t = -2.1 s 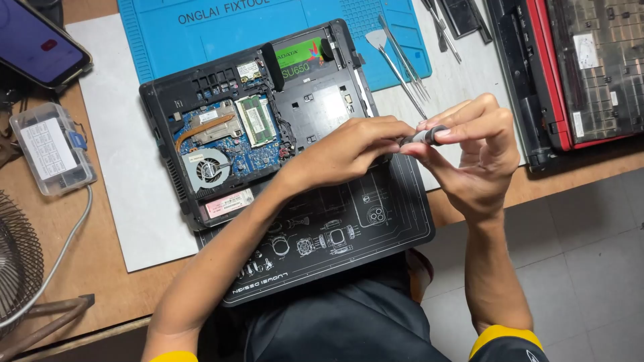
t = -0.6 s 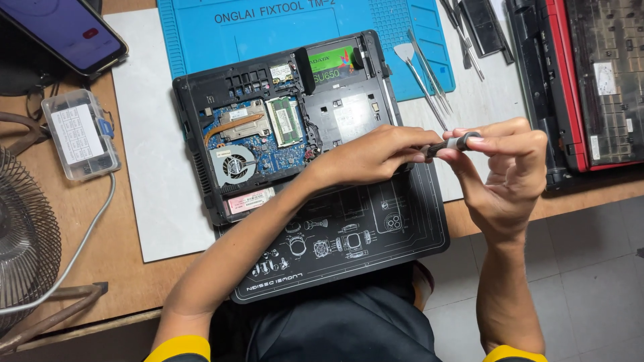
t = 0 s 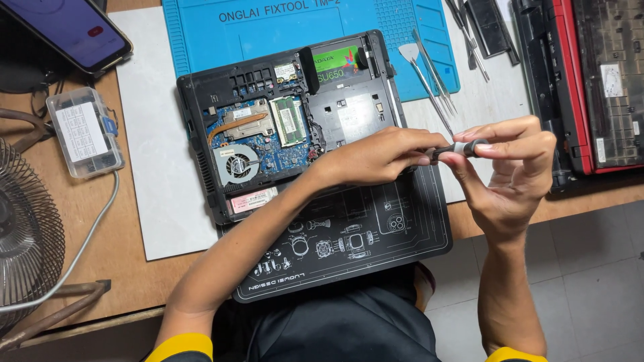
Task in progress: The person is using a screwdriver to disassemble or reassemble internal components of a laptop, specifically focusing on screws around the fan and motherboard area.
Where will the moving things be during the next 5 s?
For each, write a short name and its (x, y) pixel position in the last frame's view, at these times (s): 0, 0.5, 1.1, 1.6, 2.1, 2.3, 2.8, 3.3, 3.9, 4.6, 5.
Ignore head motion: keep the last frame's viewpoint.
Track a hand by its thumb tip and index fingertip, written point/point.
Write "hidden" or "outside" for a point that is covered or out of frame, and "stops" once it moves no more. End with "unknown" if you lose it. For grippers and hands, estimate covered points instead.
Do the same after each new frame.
left hand: (430, 161)/(452, 156) (436, 162)/(449, 156) (434, 162)/(441, 161) (433, 160)/(438, 162) (432, 161)/(436, 163) (433, 160)/(435, 164) (432, 161)/(436, 162) (444, 169)/(461, 150) (441, 157)/(452, 154) (447, 172)/(451, 154) (457, 184)/(438, 155)
right hand: (443, 157)/(486, 152) (445, 155)/(485, 151) (451, 158)/(489, 152) (448, 157)/(487, 151) (449, 157)/(488, 151) (449, 155)/(486, 151) (450, 158)/(486, 152) (452, 160)/(488, 151) (467, 148)/(497, 142) (454, 151)/(492, 147) (452, 155)/(493, 151)

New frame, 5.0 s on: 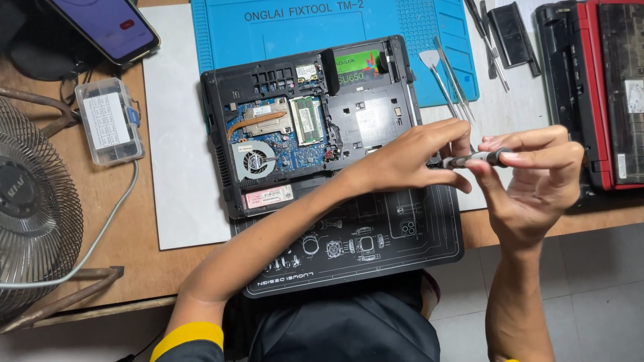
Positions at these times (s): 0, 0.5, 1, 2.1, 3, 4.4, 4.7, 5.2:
grey and black precision screwdriver: (476, 158) (475, 159) (473, 158) (489, 152) (333, 77) (239, 53) (239, 52) (236, 58)
left hand: (473, 191)/(456, 161) (467, 181)/(451, 160) (466, 186)/(447, 158) (430, 184)/(438, 160) (328, 111)/(328, 93) (251, 86)/(250, 79) (250, 85)/(249, 80) (236, 79)/(248, 74)
right hand: (471, 162)/(513, 159) (466, 161)/(510, 158) (464, 167)/(510, 159) (491, 159)/(540, 147) (337, 77)/(364, 44) (235, 62)/(229, 29) (232, 63)/(227, 30) (227, 53)/(230, 42)

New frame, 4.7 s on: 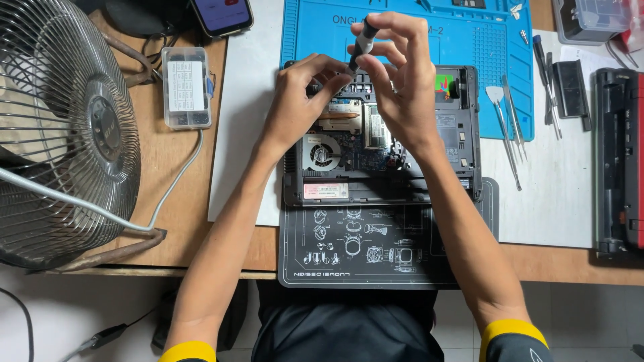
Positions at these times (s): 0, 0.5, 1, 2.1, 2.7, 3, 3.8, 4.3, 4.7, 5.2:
right hand: (360, 55)/(373, 24) (357, 46)/(369, 36) (341, 48)/(369, 29) (352, 50)/(363, 30) (344, 52)/(366, 33) (346, 50)/(364, 34) (348, 58)/(367, 39) (351, 62)/(373, 43) (356, 62)/(378, 44) (343, 62)/(362, 30)

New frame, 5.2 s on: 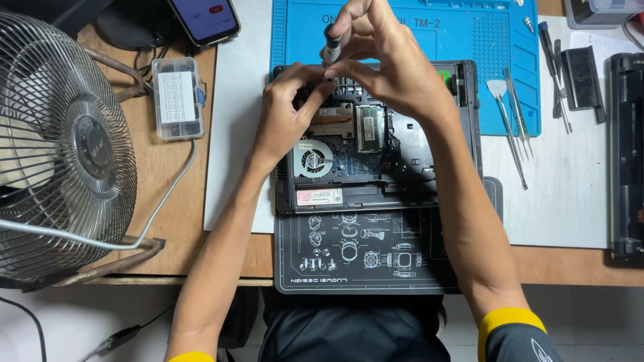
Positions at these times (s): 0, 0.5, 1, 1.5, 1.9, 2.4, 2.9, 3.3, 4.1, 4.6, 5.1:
grey and black precision screwdriver: (331, 52) (348, 22) (328, 27) (284, 26) (276, 21) (276, 18) (270, 20) (268, 28) (260, 32) stops
left hand: (331, 85)/(332, 81) (311, 73)/(317, 65) (258, 76)/(274, 49) (258, 76)/(276, 51) (260, 75)/(273, 51) (264, 73)/(276, 52) (271, 64)/(277, 57) (276, 53)/(284, 43) (270, 50)/(257, 55) (273, 53)/(260, 50) (272, 53)/(269, 52)
right hand: (324, 69)/(338, 36) (346, 20)/outside (324, 33)/outside (283, 32)/outside (262, 26)/outside (261, 20)/outside (255, 15)/outside (241, 32)/outside (238, 33)/(252, 8) (243, 29)/(250, 11) (239, 37)/(243, 9)

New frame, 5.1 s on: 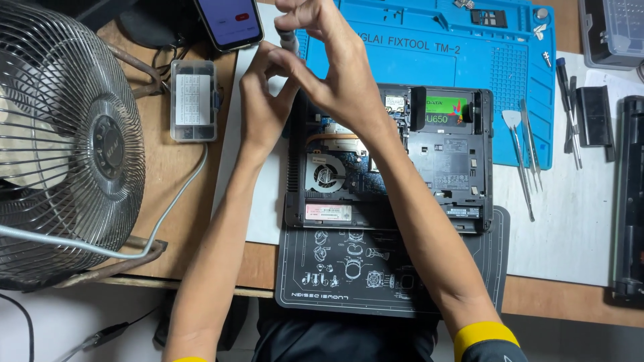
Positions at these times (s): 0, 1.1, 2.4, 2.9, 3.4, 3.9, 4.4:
grey and black precision screwdriver: (290, 46) (293, 38) (299, 35) (301, 33) (302, 32) (305, 25) (322, 16)
right hand: (275, 51)/(282, 24) (283, 43)/(289, 19) (289, 45)/(305, 8) (299, 34)/outside (303, 32)/outside (306, 26)/outside (316, 15)/outside

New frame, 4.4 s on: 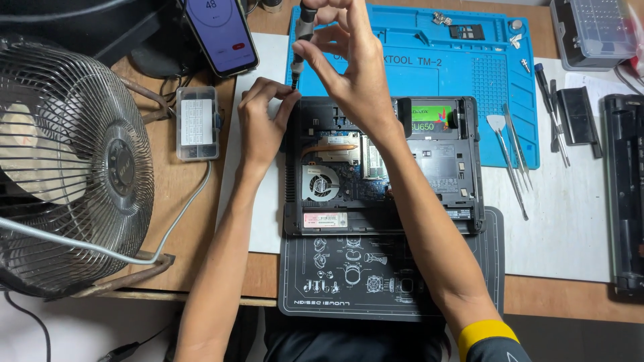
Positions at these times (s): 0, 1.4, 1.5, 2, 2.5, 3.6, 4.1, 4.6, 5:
grey and black precision screwdriver: (302, 42) (574, 226) (567, 223) (560, 225) (560, 225) (564, 229) (554, 222) stops
left hand: (296, 91)/(291, 96) (547, 239)/(548, 226) (541, 234)/(542, 223) (537, 232)/(532, 228) (532, 230)/(534, 223) (535, 248)/(541, 221) (526, 229)/(524, 229) (528, 236)/(532, 234) (525, 234)/(530, 232)
right hand: (296, 42)/(317, 12) (563, 236)/(628, 232) (558, 234)/(620, 230) (537, 231)/(607, 233) (561, 227)/(586, 229) (560, 230)/(615, 240) (578, 233)/(601, 230) (555, 234)/(600, 239) (542, 231)/(602, 232)

